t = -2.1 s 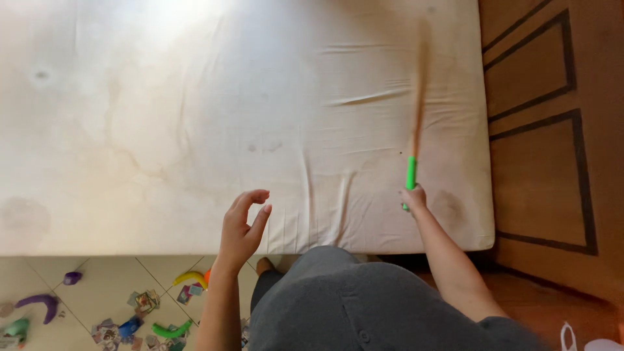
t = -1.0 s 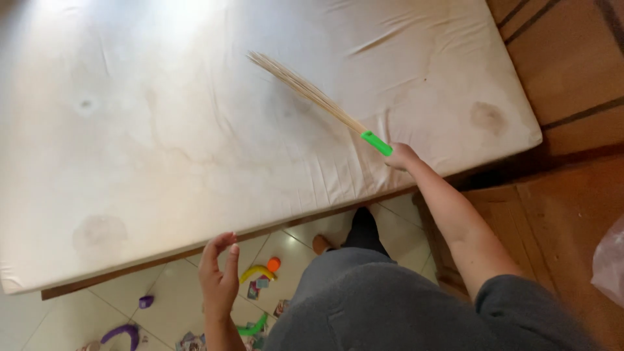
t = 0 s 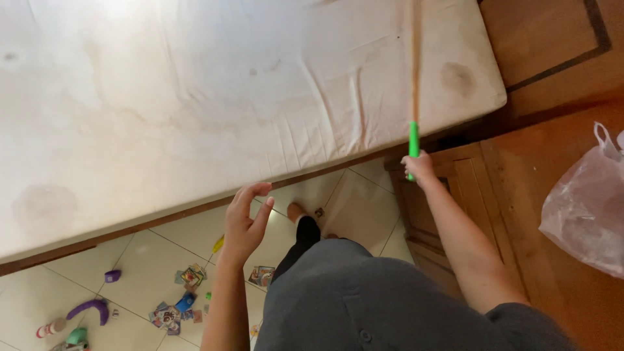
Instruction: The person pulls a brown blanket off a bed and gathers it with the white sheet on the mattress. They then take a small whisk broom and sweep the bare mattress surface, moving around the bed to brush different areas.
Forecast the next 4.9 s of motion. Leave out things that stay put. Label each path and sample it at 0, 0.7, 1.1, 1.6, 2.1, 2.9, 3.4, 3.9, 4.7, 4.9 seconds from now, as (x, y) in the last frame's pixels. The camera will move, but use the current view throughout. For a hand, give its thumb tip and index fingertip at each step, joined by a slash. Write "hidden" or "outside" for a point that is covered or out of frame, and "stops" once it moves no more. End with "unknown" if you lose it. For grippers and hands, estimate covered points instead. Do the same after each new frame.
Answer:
whisk broom with green handle: (415, 86) (379, 113) (314, 182) (397, 130) (359, 107) (399, 85) (253, 175) (355, 103) (319, 72) (330, 28)
left hand: (270, 198)/(267, 186) (301, 286)/(297, 273) (295, 311)/(290, 298) (304, 317)/(300, 303) (286, 306)/(281, 292) (280, 250)/(276, 238) (242, 212)/(238, 200) (220, 185)/(218, 175) (284, 67)/(281, 60) (295, 44)/(292, 36)
right hand: (403, 160)/(408, 158) (407, 193)/(410, 184) (366, 244)/(363, 238) (383, 183)/(385, 186) (396, 184)/(397, 174) (381, 165)/(387, 162) (339, 199)/(337, 190) (350, 169)/(353, 166) (363, 134)/(363, 128) (385, 86)/(386, 83)

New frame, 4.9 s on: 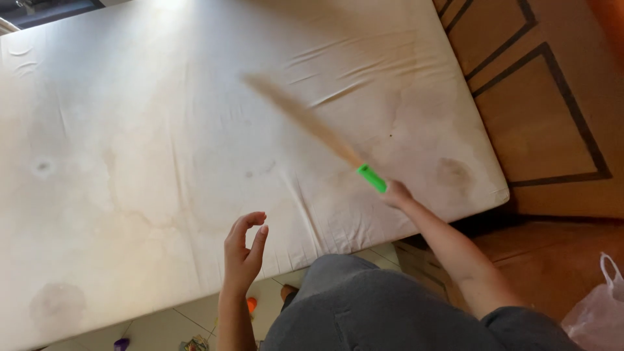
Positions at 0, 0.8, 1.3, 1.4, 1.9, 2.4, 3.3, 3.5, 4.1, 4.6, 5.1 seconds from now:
whisk broom with green handle: (324, 135) (353, 90) (262, 176) (251, 188) (406, 107) (396, 106) (394, 110) (419, 109) (305, 181) (323, 174) (421, 116)
left hand: (264, 227)/(262, 216) (245, 205)/(243, 196) (230, 190)/(230, 181) (244, 175)/(243, 167) (318, 151)/(317, 148) (325, 124)/(319, 109) (331, 99)/(329, 100) (330, 101)/(327, 100) (326, 96)/(326, 94) (310, 159)/(308, 155) (303, 183)/(298, 178)
right hand: (378, 190)/(380, 185) (375, 166)/(380, 162) (325, 216)/(322, 209) (327, 225)/(323, 216) (387, 178)/(403, 174) (369, 166)/(372, 172) (371, 177)/(376, 175) (395, 181)/(401, 178) (369, 224)/(369, 217) (370, 232)/(372, 217) (396, 178)/(404, 177)

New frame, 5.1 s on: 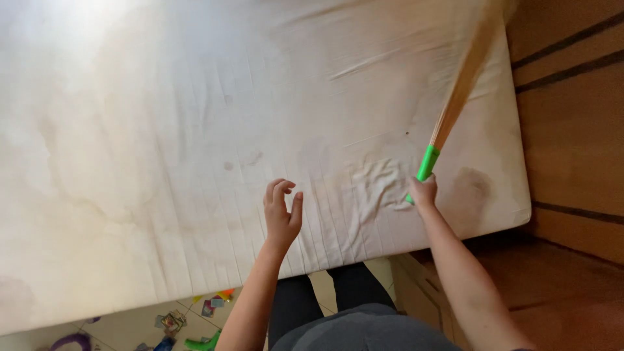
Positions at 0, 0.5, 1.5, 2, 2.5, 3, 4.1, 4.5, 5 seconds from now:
whisk broom with green handle: (456, 102) (260, 226) (381, 217) (304, 235) (242, 268) (433, 202) (276, 95) (331, 43) outside
left hand: (300, 193)/(293, 186) (301, 217)/(296, 212) (224, 347)/(217, 343) outside/(230, 349) outside/(234, 349) (229, 323)/(221, 318) (331, 152)/(326, 144) (331, 130)/(326, 117) (295, 114)/(279, 100)
right hand: (411, 176)/(420, 175) (356, 268)/(351, 258) (367, 298)/(375, 292) (332, 337)/(338, 322) (307, 330)/(308, 323) (366, 233)/(368, 235) (351, 169)/(353, 155) (367, 125)/(372, 116) (389, 65)/(399, 59)

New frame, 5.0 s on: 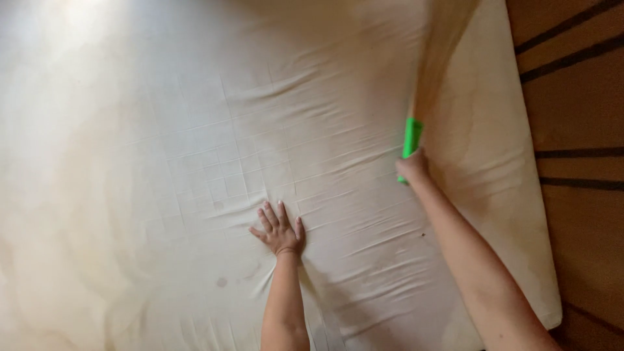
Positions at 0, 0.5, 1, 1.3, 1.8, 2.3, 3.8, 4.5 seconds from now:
whisk broom with green handle: (430, 76) (440, 60) (176, 185) (387, 130) (231, 316) (283, 286) (271, 294) (218, 308)
left hand: (298, 218)/(278, 202) (297, 222)/(277, 207) (301, 220)/(284, 203) (296, 222)/(276, 204) outside outside outside outside
right hand: (401, 158)/(411, 151) (400, 126)/(405, 124) (312, 227)/(308, 206) (361, 216)/(364, 215) outside outside outside outside

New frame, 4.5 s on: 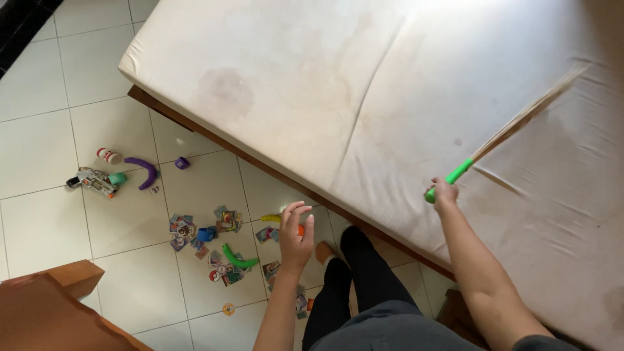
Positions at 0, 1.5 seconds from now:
whisk broom with green handle: (503, 136) (361, 69)
left hand: (311, 216)/(310, 209) (353, 77)/(354, 73)
right hand: (430, 179)/(431, 182) (388, 154)/(396, 152)

